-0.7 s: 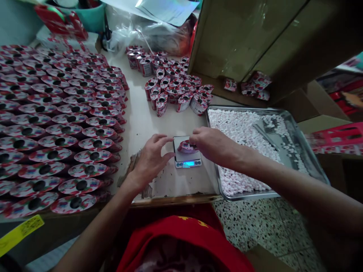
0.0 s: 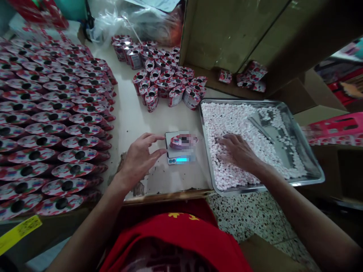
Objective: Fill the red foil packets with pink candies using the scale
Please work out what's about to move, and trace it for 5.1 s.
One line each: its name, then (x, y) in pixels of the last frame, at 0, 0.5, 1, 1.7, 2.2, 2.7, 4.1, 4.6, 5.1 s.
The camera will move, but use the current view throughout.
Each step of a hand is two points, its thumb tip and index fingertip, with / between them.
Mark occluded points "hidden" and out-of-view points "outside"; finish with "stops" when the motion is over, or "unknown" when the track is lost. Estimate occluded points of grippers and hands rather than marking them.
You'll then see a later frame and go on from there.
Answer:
red foil packet: (184, 141) (184, 141) (184, 141) (184, 141) (184, 141) (184, 141) (99, 38) (107, 61) (107, 61)
red foil packet: hidden hidden hidden hidden hidden (163, 91) (163, 91) (160, 96) (178, 141)
handful of pink candies: (225, 147) (246, 140) (211, 139) (189, 134) (224, 138) (199, 137) hidden hidden hidden
left hand: (165, 150)/(165, 141) (163, 151)/(161, 140) (163, 149)/(161, 141) (157, 150)/(156, 139) (168, 151)/(165, 139) (168, 151)/(166, 142) (105, 47)/(104, 38) (121, 75)/(112, 59) (120, 68)/(104, 40)
right hand: (218, 155)/(217, 144) (252, 135)/(249, 138) (204, 130)/(206, 135) (182, 131)/(187, 133) (221, 130)/(219, 130) (197, 137)/(197, 133) (195, 112)/(191, 111) (156, 100)/(156, 103) (186, 141)/(187, 145)

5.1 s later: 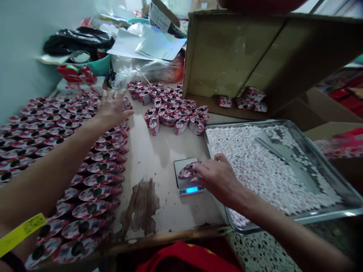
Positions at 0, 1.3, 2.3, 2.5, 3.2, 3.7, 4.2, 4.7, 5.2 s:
red foil packet: (189, 171) (192, 173) (220, 163) (198, 168) (193, 176) stops
handful of pink candies: hidden (241, 172) (229, 171) (246, 174) (252, 174) (215, 167) (203, 172) (213, 164) (252, 169)
left hand: (135, 109)/(124, 91) (185, 187)/(179, 166) (216, 166)/(214, 160) (197, 174)/(191, 164) (162, 180)/(156, 171) (165, 184)/(156, 169) (184, 188)/(176, 166) (179, 190)/(171, 168) (183, 185)/(182, 164)
right hand: (198, 173)/(199, 177) (236, 172)/(237, 171) (232, 165)/(233, 159) (241, 164)/(243, 161) (247, 167)/(247, 163) (211, 162)/(208, 163) (199, 174)/(197, 174) (210, 165)/(212, 164) (248, 167)/(249, 160)

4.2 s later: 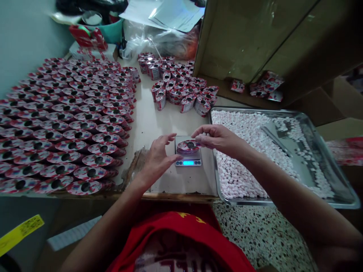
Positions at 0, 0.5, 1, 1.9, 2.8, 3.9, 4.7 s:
red foil packet: (188, 147) (188, 147) (188, 147) (188, 147) (127, 42) hidden hidden
red foil packet: (202, 106) (202, 106) (202, 106) (202, 106) (196, 111) (191, 145) (191, 145)
handful of pink candies: (199, 139) (210, 134) (247, 148) (198, 141) hidden hidden hidden
left hand: (180, 156)/(175, 135) (175, 156)/(170, 135) (179, 151)/(181, 132) (179, 159)/(180, 138) (131, 54)/(132, 41) (101, 35)/(96, 32) (181, 153)/(179, 136)
right hand: (195, 139)/(193, 141) (206, 134)/(209, 135) (244, 145)/(246, 140) (195, 140)/(191, 136) (206, 113)/(201, 115) (262, 145)/(256, 145) (212, 148)/(211, 146)

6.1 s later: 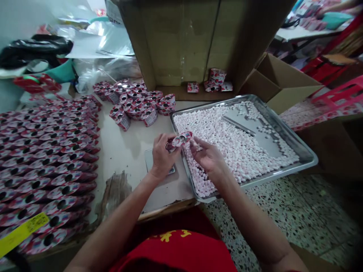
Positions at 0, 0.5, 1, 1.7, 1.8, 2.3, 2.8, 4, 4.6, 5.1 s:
red foil packet: (180, 141) (154, 159) stops
handful of pink candies: hidden (216, 137) (180, 142) (143, 157) (144, 157) (147, 147) (211, 147) (148, 156) hidden hidden
left hand: (179, 146)/(177, 140) (148, 167)/(136, 152) (102, 177)/(93, 170) (115, 173)/(104, 163) (117, 173)/(106, 163) (127, 171)/(117, 160) (138, 170)/(133, 159) (138, 173)/(132, 160) (141, 169)/(136, 160) (148, 158)/(148, 159)

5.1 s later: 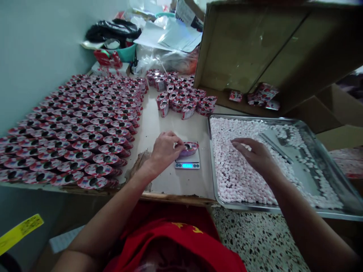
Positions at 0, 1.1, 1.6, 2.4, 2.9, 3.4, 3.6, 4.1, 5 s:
red foil packet: (188, 148) (124, 178) (133, 173) hidden hidden hidden hidden hidden hidden
bunch of red foil packets: (166, 81) (166, 81) (166, 81) (166, 81) (166, 85) (167, 89) (168, 91) (173, 102) (175, 110)
left hand: (183, 146)/(183, 147) (124, 181)/(130, 176) (131, 179)/(135, 171) (143, 79)/(147, 74) (157, 70)/(153, 66) (159, 71)/(154, 70) (159, 73)/(158, 73) (161, 82)/(159, 83) (166, 83)/(161, 85)
right hand: (234, 143)/(231, 143) (191, 150)/(192, 153) (186, 153)/(190, 154) (181, 79)/(179, 84) (162, 71)/(166, 75) (161, 74)/(163, 78) (164, 76)/(161, 79) unknown

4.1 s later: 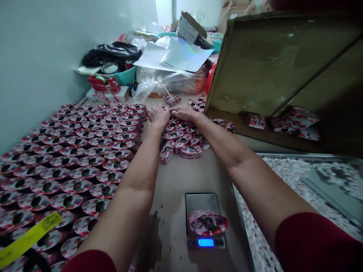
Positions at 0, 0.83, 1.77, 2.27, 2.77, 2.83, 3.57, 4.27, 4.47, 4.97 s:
red foil packet: (172, 100) (172, 100) (159, 110) (157, 117) (157, 117) (156, 118) (158, 116) (139, 134) (139, 197) (161, 204)
bunch of red foil packets: (179, 128) (180, 138) stops
left hand: (165, 109)/(162, 108) (171, 111)/(164, 112) (155, 115)/(161, 106) (153, 131)/(162, 120) (155, 133)/(159, 120) (156, 133)/(159, 120) (157, 121)/(158, 115) (143, 147)/(142, 123) (147, 211)/(144, 177) (165, 213)/(160, 197)

